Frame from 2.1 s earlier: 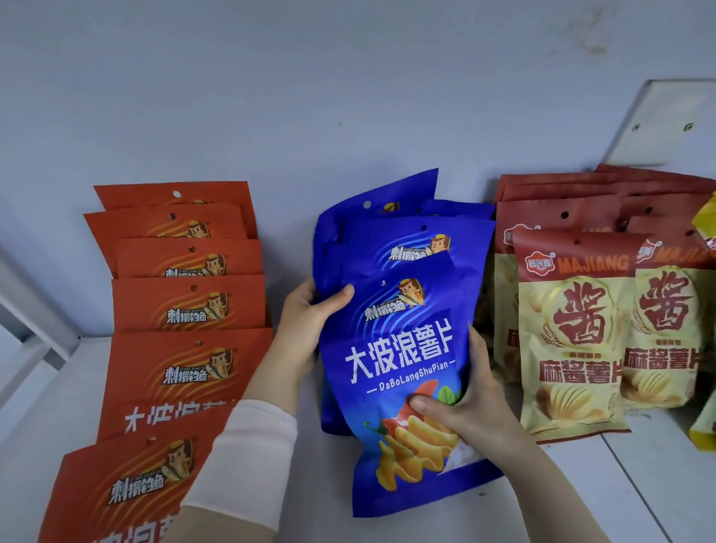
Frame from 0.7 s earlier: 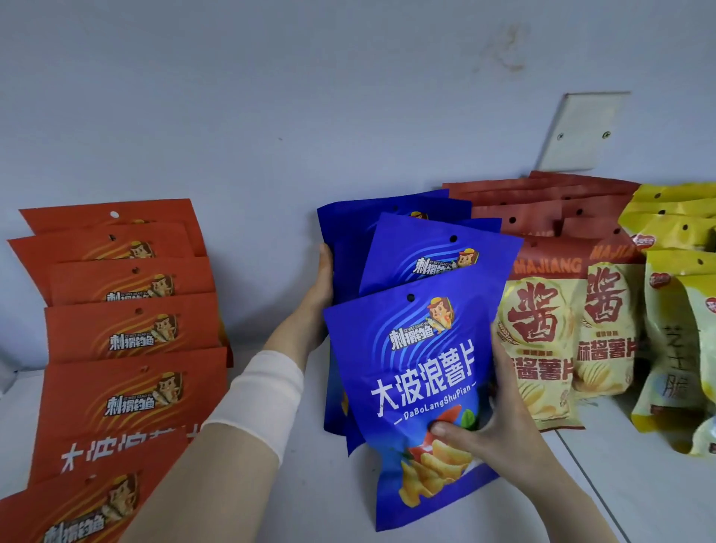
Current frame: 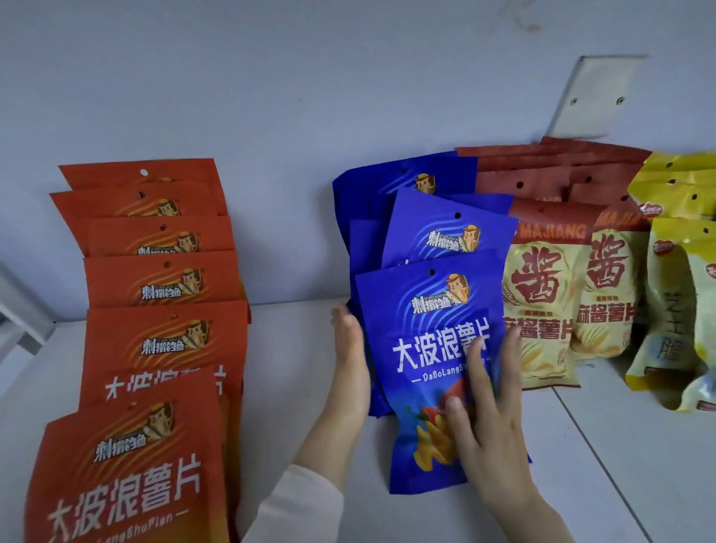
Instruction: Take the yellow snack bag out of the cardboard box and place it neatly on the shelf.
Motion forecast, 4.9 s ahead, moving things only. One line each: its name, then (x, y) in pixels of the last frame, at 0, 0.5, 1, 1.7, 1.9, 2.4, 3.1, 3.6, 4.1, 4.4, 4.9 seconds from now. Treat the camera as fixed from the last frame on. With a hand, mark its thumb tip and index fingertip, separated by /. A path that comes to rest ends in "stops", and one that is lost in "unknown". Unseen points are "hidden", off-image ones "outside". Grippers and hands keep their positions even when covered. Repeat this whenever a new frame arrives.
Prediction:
stack of blue chip bags: (431, 313) (452, 317) (448, 317) (443, 322) (445, 324) (446, 327) (434, 324) (412, 318) (409, 318) (414, 317) (423, 313)
left hand: (351, 311)/(350, 302) (395, 250)/(378, 229) (392, 259)/(398, 259) (387, 284)/(378, 277) (379, 305)/(381, 303) (352, 263)/(363, 266) (352, 244)/(364, 251) (314, 234)/(333, 240) (316, 252)/(334, 246) (324, 254)/(345, 245) (362, 277)/(362, 279)
right hand: (449, 387)/(472, 332) (447, 403)/(484, 340) (472, 404)/(499, 346) (450, 440)/(477, 366) (462, 440)/(485, 370) (460, 445)/(486, 373) (431, 434)/(460, 366) (399, 427)/(426, 359) (403, 426)/(433, 357) (407, 422)/(440, 361) (407, 434)/(446, 372)

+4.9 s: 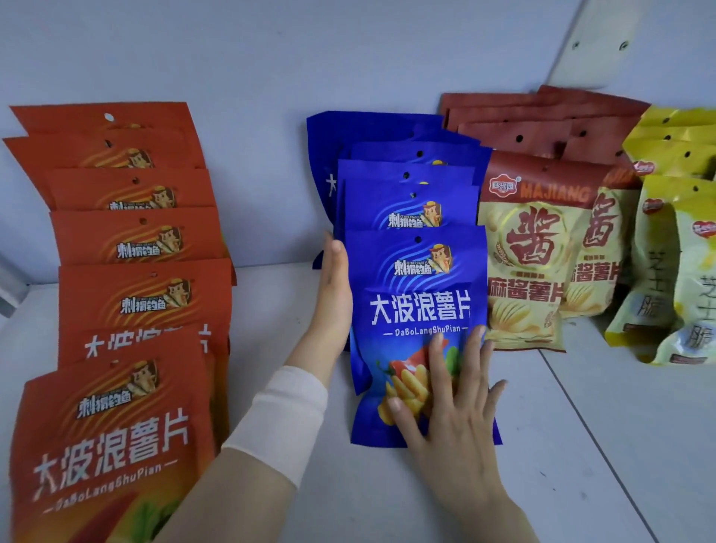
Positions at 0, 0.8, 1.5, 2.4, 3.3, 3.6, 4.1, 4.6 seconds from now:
stack of orange chip bags: (136, 319) (136, 319) (175, 336) (182, 305) (267, 284) (276, 273) (279, 278) (272, 282)
left hand: (350, 233)/(350, 239) (265, 285)/(247, 237) (30, 348)/(29, 319) (44, 186)/(109, 207) (144, 226)/(195, 220) (183, 278)/(225, 260) (171, 248)/(209, 244) (148, 201)/(197, 196)
right hand: (394, 387)/(433, 328) (290, 462)/(330, 386) outside/(137, 474) (104, 426)/(175, 360) (223, 403)/(278, 335) (241, 389)/(301, 334) (248, 396)/(311, 341) (249, 396)/(306, 338)

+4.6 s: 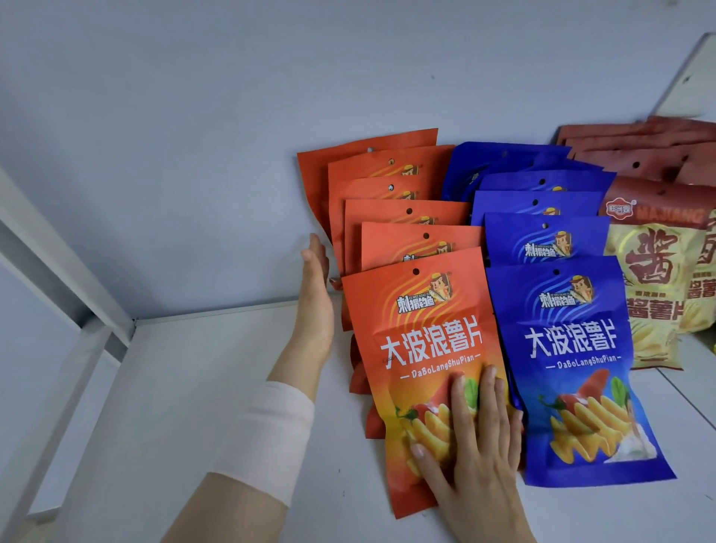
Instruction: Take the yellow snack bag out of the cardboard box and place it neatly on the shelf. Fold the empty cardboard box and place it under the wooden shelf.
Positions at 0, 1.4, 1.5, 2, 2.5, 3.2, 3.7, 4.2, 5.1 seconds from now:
stack of orange chip bags: (412, 310) (423, 301) (422, 302) (424, 306) (429, 327) (450, 344) hidden hidden hidden
left hand: (312, 236)/(318, 227) (378, 294)/(340, 276) (354, 266)/(324, 251) (357, 203)/(331, 186) (416, 350)/(369, 289) outside/(589, 514) outside outside outside
right hand: (415, 429)/(456, 366) (420, 424)/(438, 366) (422, 424)/(437, 365) (424, 420)/(432, 367) (419, 445)/(450, 376) outside outside outside outside

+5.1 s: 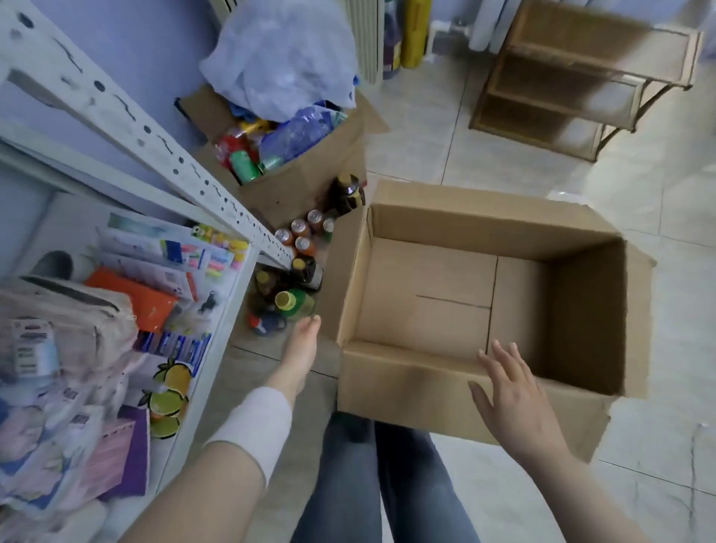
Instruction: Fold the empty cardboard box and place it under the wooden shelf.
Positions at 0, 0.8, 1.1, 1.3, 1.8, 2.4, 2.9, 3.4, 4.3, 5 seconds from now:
brown cardboard box: (483, 313) (483, 313) (460, 302) (458, 298) (500, 301) (447, 307) (441, 302) (488, 297) (464, 317) (471, 305)
left hand: (318, 316)/(315, 315) (301, 264)/(310, 273) (314, 263)/(325, 277) (278, 260)/(293, 271) (394, 260)/(406, 261) (592, 306)/(577, 290) (612, 304)/(591, 289) (577, 290)/(553, 274) (497, 243)/(496, 226) (480, 242)/(473, 242)
right hand: (471, 399)/(481, 368) (404, 301)/(408, 282) (404, 300)/(406, 283) (409, 302)/(411, 283) (473, 300)/(478, 279) (682, 341)/(682, 328) (679, 351)/(667, 353) (710, 329)/(653, 320) (553, 200)/(546, 197) (493, 175)/(495, 181)

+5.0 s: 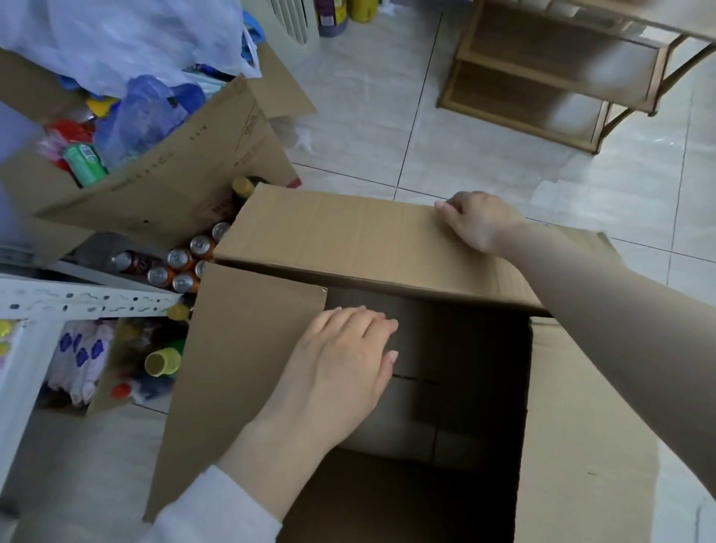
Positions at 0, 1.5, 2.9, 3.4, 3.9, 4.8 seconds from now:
brown cardboard box: (414, 381) (394, 527) (414, 422) (444, 431) outside outside
left hand: (391, 352)/(387, 335) outside (282, 390)/(184, 339) (310, 387)/(190, 336) (614, 336)/(452, 231) (699, 32)/outside
right hand: (436, 199)/(445, 205) (432, 484)/(432, 417) (540, 431)/(649, 431) (583, 436)/(686, 440) outside outside

